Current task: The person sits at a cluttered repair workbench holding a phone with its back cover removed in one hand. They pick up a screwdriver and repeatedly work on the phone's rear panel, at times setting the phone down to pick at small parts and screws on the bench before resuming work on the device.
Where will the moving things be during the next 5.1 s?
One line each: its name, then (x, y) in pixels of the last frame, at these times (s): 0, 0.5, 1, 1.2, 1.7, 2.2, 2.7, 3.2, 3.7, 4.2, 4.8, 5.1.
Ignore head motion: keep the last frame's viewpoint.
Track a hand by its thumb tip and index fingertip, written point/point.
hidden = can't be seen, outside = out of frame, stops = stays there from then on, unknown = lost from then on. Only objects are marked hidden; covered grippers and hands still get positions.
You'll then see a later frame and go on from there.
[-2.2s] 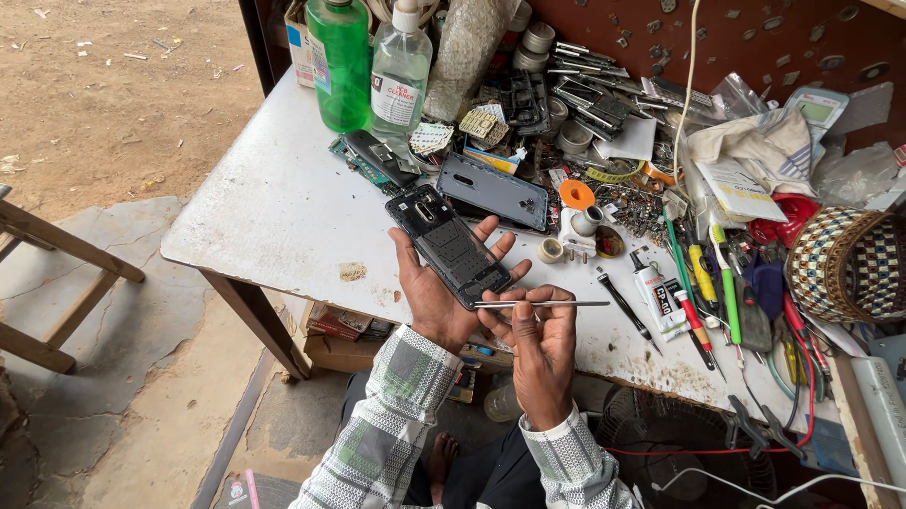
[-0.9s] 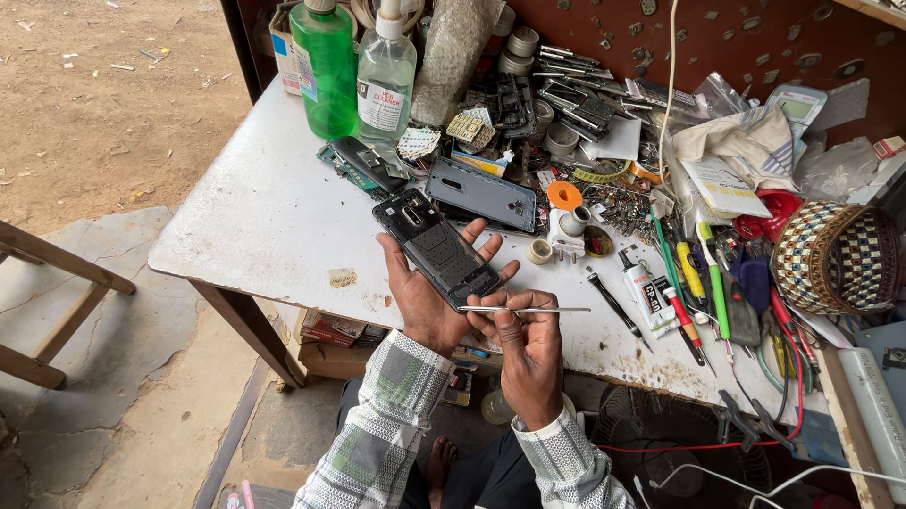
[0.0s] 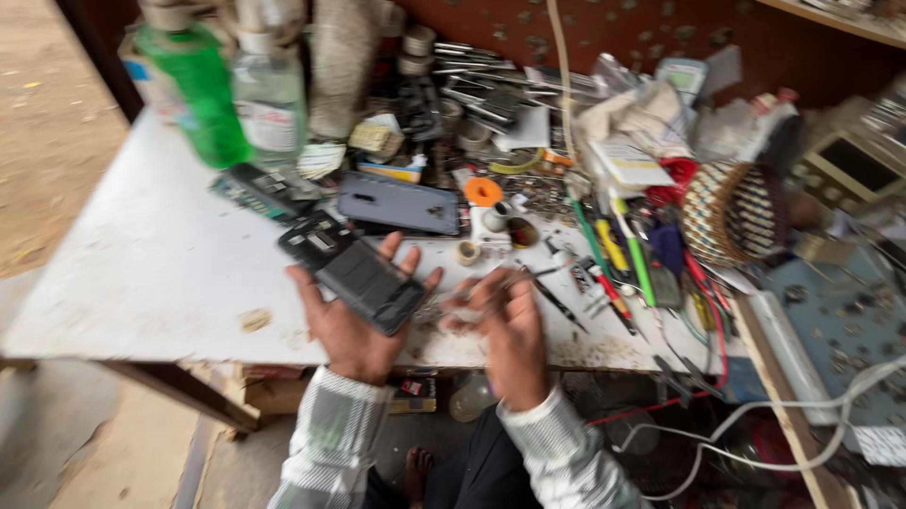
black phone without back cover: (353, 271) (338, 277) (334, 282) stops
metal tweezers: (495, 290) (589, 177) (548, 175) (568, 173) (560, 182) (574, 181) (566, 181) (564, 182) (579, 181) stops
left hand: (286, 275)/(368, 236) (272, 284)/(346, 234) (266, 287)/(338, 239) stops
right hand: (486, 289)/(487, 280) (564, 196)/(572, 187) (527, 194)/(533, 188) (537, 192)/(544, 185) (535, 201)/(539, 195) (545, 199)/(554, 193) (542, 199)/(549, 192) (533, 201)/(543, 195) (548, 200)/(558, 194) (547, 206)/(558, 200) stops

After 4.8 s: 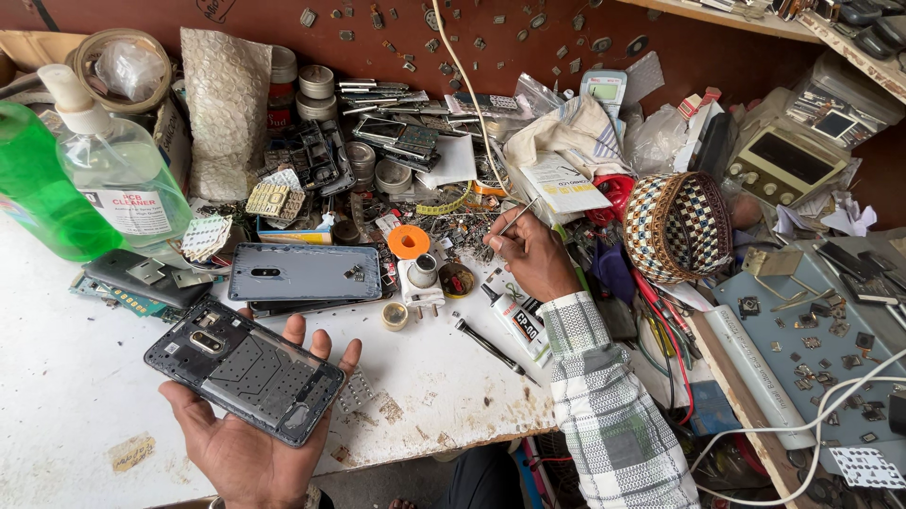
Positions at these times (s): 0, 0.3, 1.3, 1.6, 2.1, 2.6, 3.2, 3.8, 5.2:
black phone without back cover: (245, 370) (247, 370) (274, 356) (269, 360) (266, 357) (262, 359) (274, 349) stops
metal tweezers: (511, 223) (510, 224) (357, 436) (352, 433) (355, 432) (389, 400) (408, 397) stops
black and silver precision screwdriver: (494, 349) (494, 349) (494, 349) (494, 349) (494, 349) (494, 349) (505, 298) (364, 362) (347, 378)
left hand: (155, 394)/(246, 314) (155, 392)/(246, 314) (188, 383)/(279, 303) (182, 386)/(275, 315) (183, 387)/(274, 321) (181, 386)/(271, 323) (189, 371)/(284, 313) (188, 371)/(311, 304) (195, 369)/(301, 311)
right hand: (489, 241)/(498, 235) (489, 239)/(499, 234) (390, 398)/(394, 383) (381, 399)/(388, 382) (380, 396)/(385, 382) (434, 382)/(431, 352) (493, 313)/(490, 292) (341, 389)/(403, 295) (321, 398)/(357, 325)

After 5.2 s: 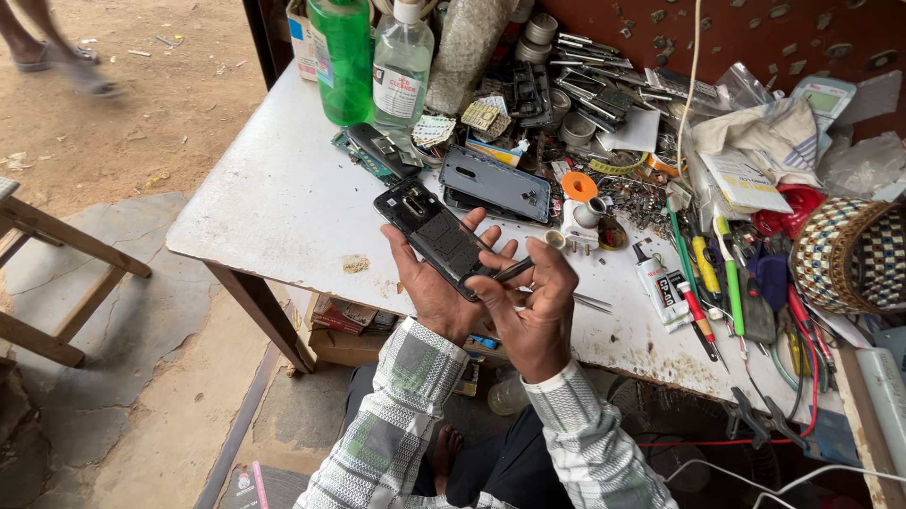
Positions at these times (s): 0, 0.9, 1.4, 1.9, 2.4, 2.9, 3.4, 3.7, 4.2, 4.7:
black phone without back cover: (437, 238) (436, 239) (435, 240) (435, 239) (424, 240) (419, 238) (415, 241) (415, 244) (414, 250) (412, 251)
metal tweezers: (578, 298) (578, 298) (578, 298) (578, 298) (578, 298) (578, 298) (682, 253) (698, 179) (698, 186) (669, 184)
black and silver precision screwdriver: (508, 273) (506, 273) (506, 266) (502, 273) (544, 265) (640, 304) (640, 315) stops
left hand: (383, 233)/(468, 218) (379, 231)/(450, 215) (378, 235)/(461, 216) (378, 239)/(445, 213) (366, 234)/(439, 215) (360, 237)/(431, 209) (358, 237)/(426, 209) (356, 239)/(424, 209) stops
right hand: (483, 281)/(534, 232) (477, 293)/(534, 241) (481, 283)/(525, 233) (477, 290)/(520, 241) (512, 283)/(578, 228) (617, 319)/(626, 309) (630, 277)/(630, 274) (657, 194)/(666, 190) (657, 208)/(665, 198) (636, 201)/(644, 193)

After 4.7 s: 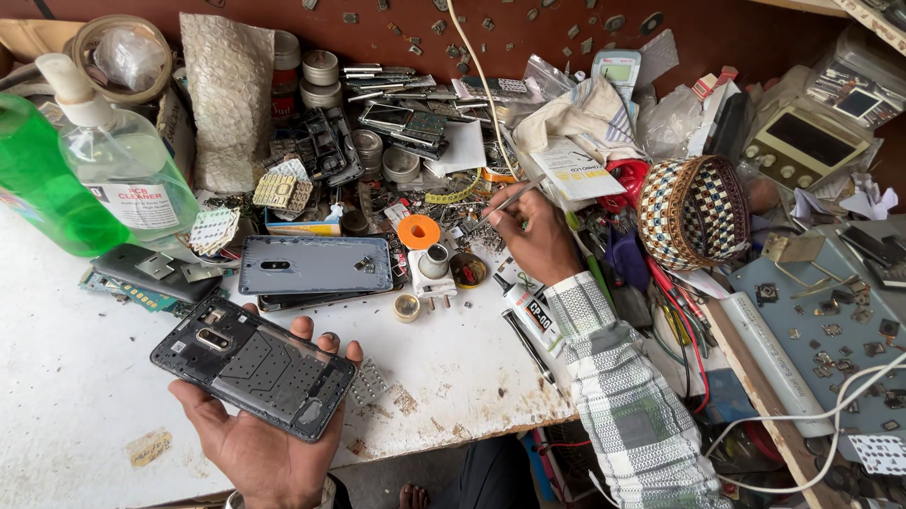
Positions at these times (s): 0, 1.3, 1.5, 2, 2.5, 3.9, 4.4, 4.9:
right hand: (490, 216)/(494, 205) (476, 225)/(480, 217) (483, 221)/(487, 211) (492, 225)/(493, 219) (490, 222)/(490, 216) (482, 223)/(484, 218) (493, 214)/(495, 206) (490, 219)/(494, 210)

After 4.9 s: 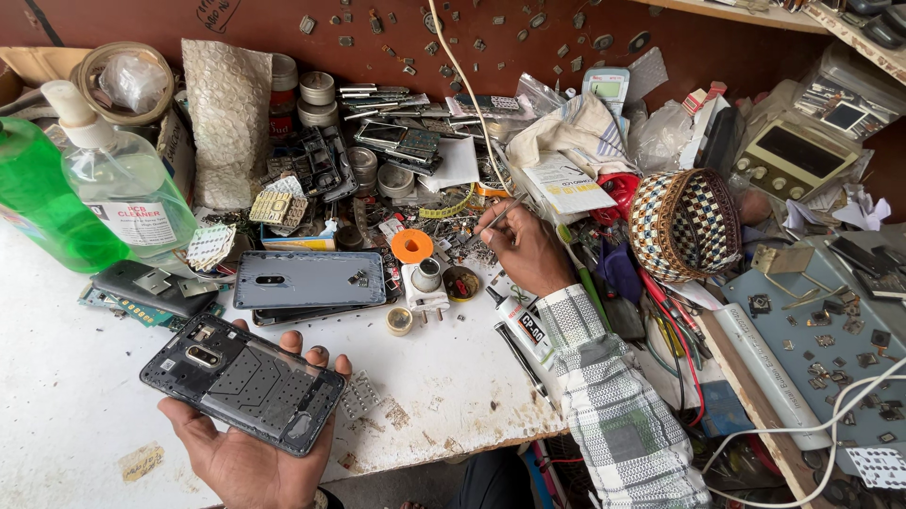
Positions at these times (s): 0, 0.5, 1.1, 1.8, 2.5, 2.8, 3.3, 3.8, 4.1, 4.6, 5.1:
black phone without back cover: (243, 383) (243, 382) (243, 382) (243, 382) (242, 383) (243, 383) (242, 383) (247, 381) (256, 372) (262, 364) (282, 360)
metal tweezers: (493, 222) (495, 221) (491, 225) (495, 227) (501, 223) (499, 224) (513, 215) (510, 218) (483, 312) (478, 377) outside
left hand: (159, 411)/(239, 334) (159, 411)/(239, 331) (159, 408)/(238, 329) (158, 407)/(236, 329) (159, 407)/(236, 327) (159, 406)/(237, 327) (158, 408)/(239, 327) (164, 409)/(249, 333) (171, 396)/(260, 330) (177, 389)/(259, 320) (196, 375)/(271, 301)
right hand: (485, 232)/(489, 224) (484, 231)/(489, 224) (484, 233)/(489, 225) (485, 238)/(491, 232) (492, 235)/(497, 226) (490, 238)/(493, 230) (499, 224)/(504, 214) (502, 221)/(506, 213) (487, 310)/(491, 300) (477, 342)/(479, 335) outside/(573, 492)

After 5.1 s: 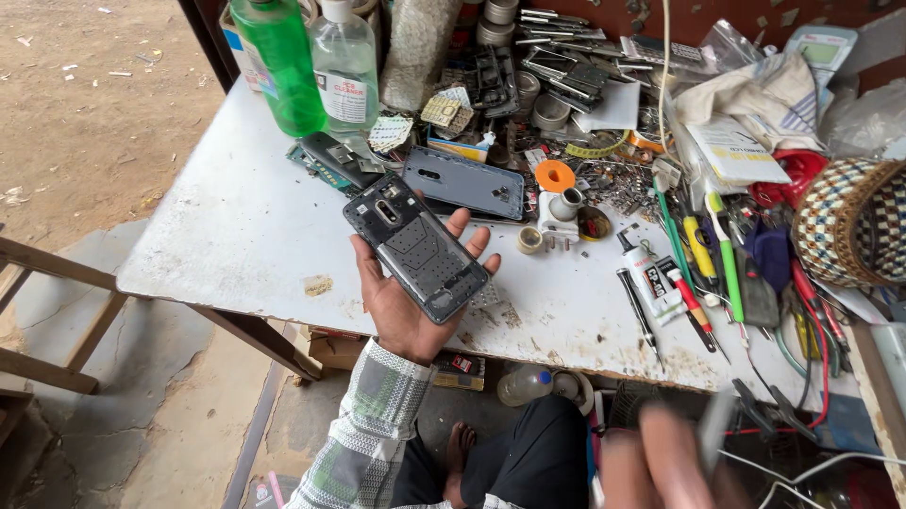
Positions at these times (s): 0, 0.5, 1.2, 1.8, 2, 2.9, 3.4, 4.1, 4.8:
metal tweezers: (712, 436) (544, 300) (536, 311) (546, 306) (567, 307) (528, 361) stops
black and silver precision screwdriver: (638, 314) (638, 314) (638, 314) (638, 314) (638, 314) (602, 262) (526, 257) stops
left hand: (352, 241)/(419, 197) (358, 236)/(433, 190) (359, 233)/(428, 191) (359, 238)/(427, 200) (354, 241)/(430, 212) (354, 241)/(429, 211) (355, 242)/(442, 215) (355, 240)/(437, 212) (356, 239)/(436, 205)
right hand: (671, 447)/(678, 418) (547, 305)/(552, 293) (521, 298)/(528, 292) (538, 295)/(543, 281) (566, 302)/(560, 278) (599, 275)/(602, 253) (499, 270)/(571, 214) (498, 275)/(556, 222) (504, 277)/(564, 214)

